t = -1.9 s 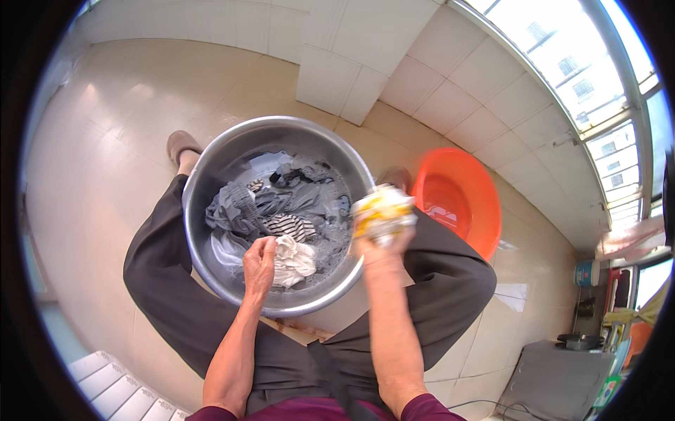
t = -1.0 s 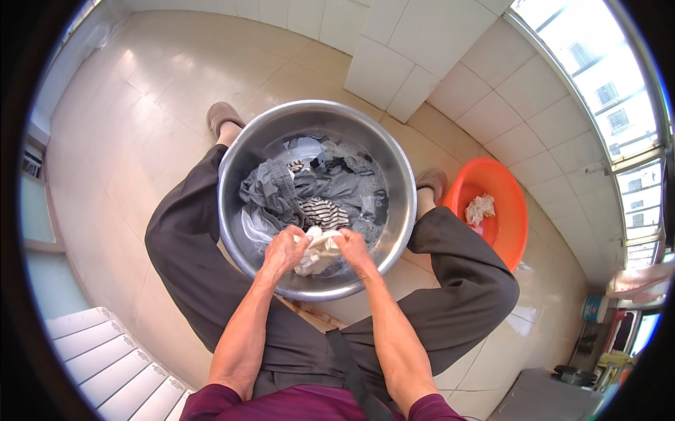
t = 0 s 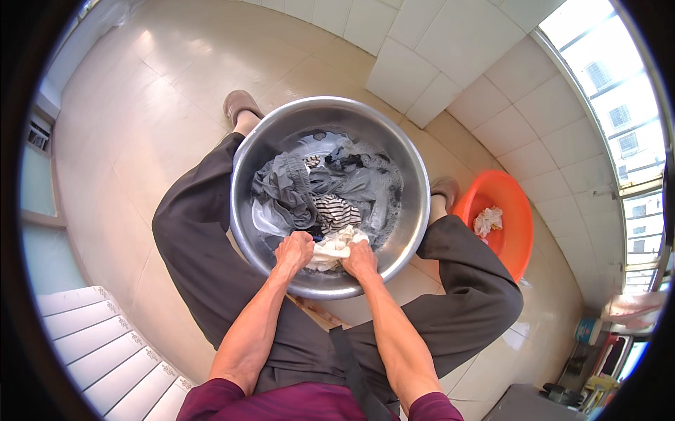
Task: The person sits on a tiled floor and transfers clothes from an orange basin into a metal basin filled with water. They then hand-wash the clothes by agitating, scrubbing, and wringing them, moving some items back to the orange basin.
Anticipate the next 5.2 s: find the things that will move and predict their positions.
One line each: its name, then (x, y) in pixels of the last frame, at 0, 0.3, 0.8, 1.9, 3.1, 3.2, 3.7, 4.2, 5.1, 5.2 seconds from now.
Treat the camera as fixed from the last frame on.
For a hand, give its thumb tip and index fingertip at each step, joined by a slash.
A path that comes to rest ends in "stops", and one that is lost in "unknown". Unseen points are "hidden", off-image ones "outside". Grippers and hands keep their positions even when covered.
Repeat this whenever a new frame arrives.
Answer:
cream white garment: (333, 248) (341, 235) (334, 223) (325, 251) (329, 240) (330, 238) (340, 232) (335, 237) (492, 197) (504, 204)
left hand: (312, 242)/(309, 240) (308, 216)/(315, 229) (294, 205)/(315, 198) (297, 235)/(285, 232) (291, 216)/(314, 213) (291, 212)/(316, 208) (344, 240)/(335, 225) (329, 238)/(328, 234) (303, 222)/(306, 224) (302, 223)/(304, 223)
right hand: (343, 256)/(348, 246) (349, 233)/(341, 226) (373, 233)/(362, 208) (342, 247)/(356, 241) (343, 231)/(328, 224) (350, 230)/(334, 218) (362, 219)/(330, 218) (334, 233)/(323, 233) (512, 229)/(503, 201) (505, 234)/(491, 213)

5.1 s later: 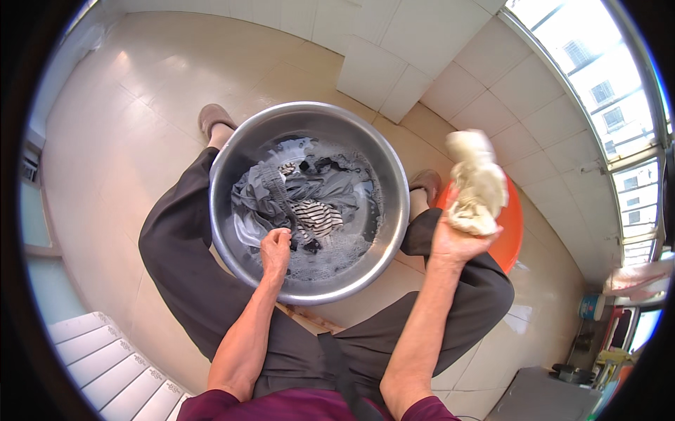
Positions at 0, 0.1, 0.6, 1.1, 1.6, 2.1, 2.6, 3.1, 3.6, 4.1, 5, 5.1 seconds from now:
cream white garment: (476, 187) (490, 193) (472, 202) stops
black and white striped garment: (316, 216) (316, 216) (318, 218) (325, 240) (335, 223) (310, 241) (309, 244) (319, 244) (323, 241) (326, 225) (321, 224) (330, 231)
left hand: (287, 229)/(291, 231) (287, 231)/(289, 230) (318, 234)/(315, 227) (323, 231)/(317, 242) (303, 177)/(301, 218) (272, 232)/(266, 235) (286, 246)/(287, 240) (291, 242)/(292, 240) (294, 244)/(295, 240) (290, 208)/(300, 220) (314, 229)/(311, 211) (344, 254)/(331, 227)
right hand: (498, 219)/(487, 190) (492, 224)/(476, 204) (335, 242)/(339, 236) (337, 226)/(322, 230) (330, 225)/(323, 207) (339, 228)/(347, 238) (329, 249)/(343, 240) (322, 237)/(349, 234) (347, 253)/(346, 248) (359, 231)/(374, 226) (379, 216)/(333, 210) (370, 213)/(330, 216)

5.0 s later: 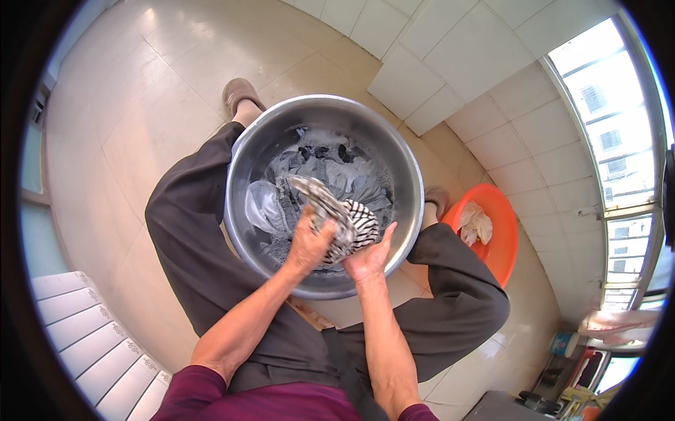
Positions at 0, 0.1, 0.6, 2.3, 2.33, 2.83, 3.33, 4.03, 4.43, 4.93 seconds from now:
black and white striped garment: (344, 221) (352, 229) (340, 241) (345, 231) (343, 229) (350, 234) (342, 241) (335, 232) (358, 232) (364, 235)
left hand: (334, 225)/(333, 206) (360, 254)/(351, 225) (335, 223)/(341, 231) (301, 202)/(326, 195) (298, 202)/(324, 191) (354, 249)/(345, 227) (330, 225)/(323, 222) (330, 238)/(326, 230) (312, 205)/(326, 206) (356, 246)/(355, 220)
right hand: (395, 222)/(351, 209) (386, 217)/(348, 214) (358, 231)/(359, 229) (389, 255)/(375, 211) (390, 254)/(375, 210) (363, 220)/(344, 221) (354, 251)/(353, 235) (353, 249)/(349, 230) (388, 246)/(373, 206) (397, 218)/(356, 216)

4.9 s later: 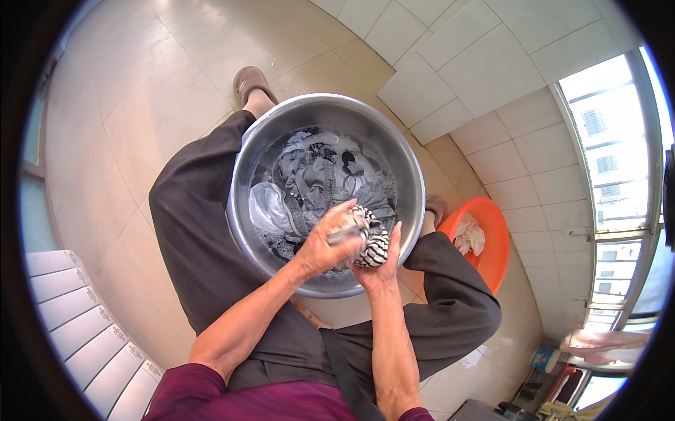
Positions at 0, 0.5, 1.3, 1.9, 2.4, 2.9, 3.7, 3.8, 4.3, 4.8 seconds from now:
black and white striped garment: (366, 238) (341, 236) (391, 228) (478, 249) stops
grey shorts with white lining: (326, 183) (326, 183) (326, 183) (326, 183) (332, 211) (322, 228) (314, 242) (317, 243) (331, 231) (356, 214)
left hand: (362, 248)/(363, 222) (340, 228)/(334, 223) (362, 227)/(358, 205) (316, 197)/(318, 186) (311, 238)/(305, 229) (324, 282)/(321, 279) (290, 228)/(278, 222) (293, 227)/(280, 225) (286, 214)/(283, 219) (311, 147)/(307, 163)
right hand: (401, 224)/(362, 218) (348, 230)/(336, 228) (412, 228)/(391, 207) (358, 233)/(363, 227) (335, 239)/(343, 233) (327, 236)/(332, 238) (346, 238)/(334, 244) (357, 236)/(344, 241) (378, 232)/(371, 234) (428, 230)/(415, 234)

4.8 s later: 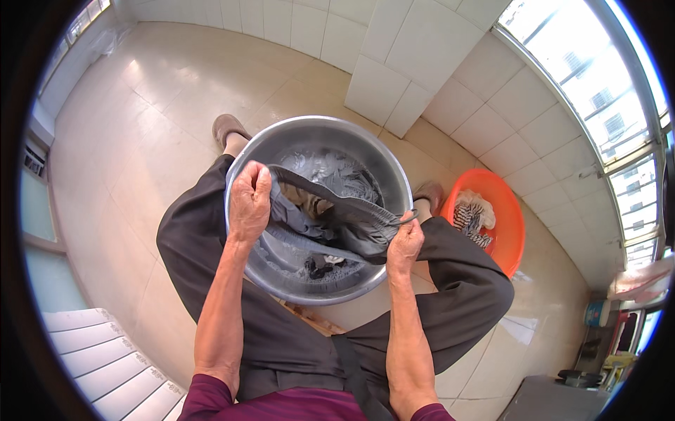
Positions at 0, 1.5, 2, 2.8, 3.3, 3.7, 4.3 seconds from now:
grey shorts with white lining: (330, 216) (460, 138) (475, 151) (335, 222) (337, 204) (323, 196) (274, 203)
left hand: (266, 168)/(268, 182) (350, 244)/(339, 193) (352, 224)/(354, 213) (316, 256)/(317, 251) (328, 238)/(336, 224) (252, 191)/(285, 185) (258, 195)/(276, 193)
right hand: (410, 214)/(400, 222) (572, 62)/(557, 39) (595, 94)/(592, 62) (350, 269)/(344, 253) (330, 239)/(353, 211) (387, 210)/(371, 199) (341, 259)/(324, 234)

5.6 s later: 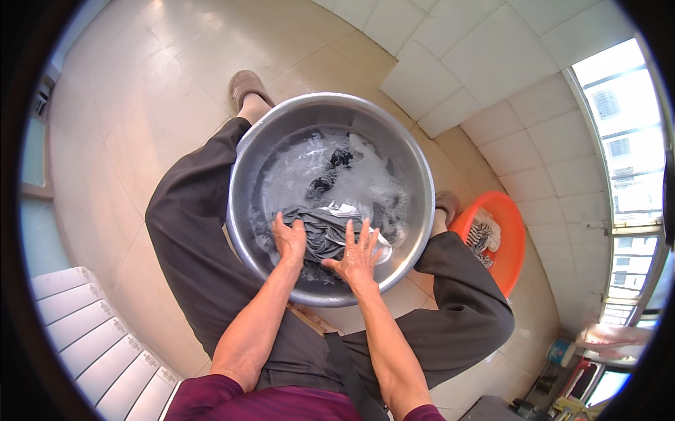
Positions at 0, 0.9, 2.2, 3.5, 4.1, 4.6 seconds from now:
grey shorts with white lining: (329, 232) (341, 240) (332, 234) (352, 235) (346, 235) (365, 250)
left hand: (297, 221)/(279, 212) (301, 194)/(334, 196) (300, 212)/(291, 202) (309, 207)/(330, 215) (306, 194)/(337, 198) (381, 277)/(374, 252)
right hand: (327, 265)/(352, 222) (372, 256)/(362, 246) (344, 253)/(356, 240) (369, 246)/(360, 243) (377, 249)/(365, 242) (385, 240)/(365, 231)

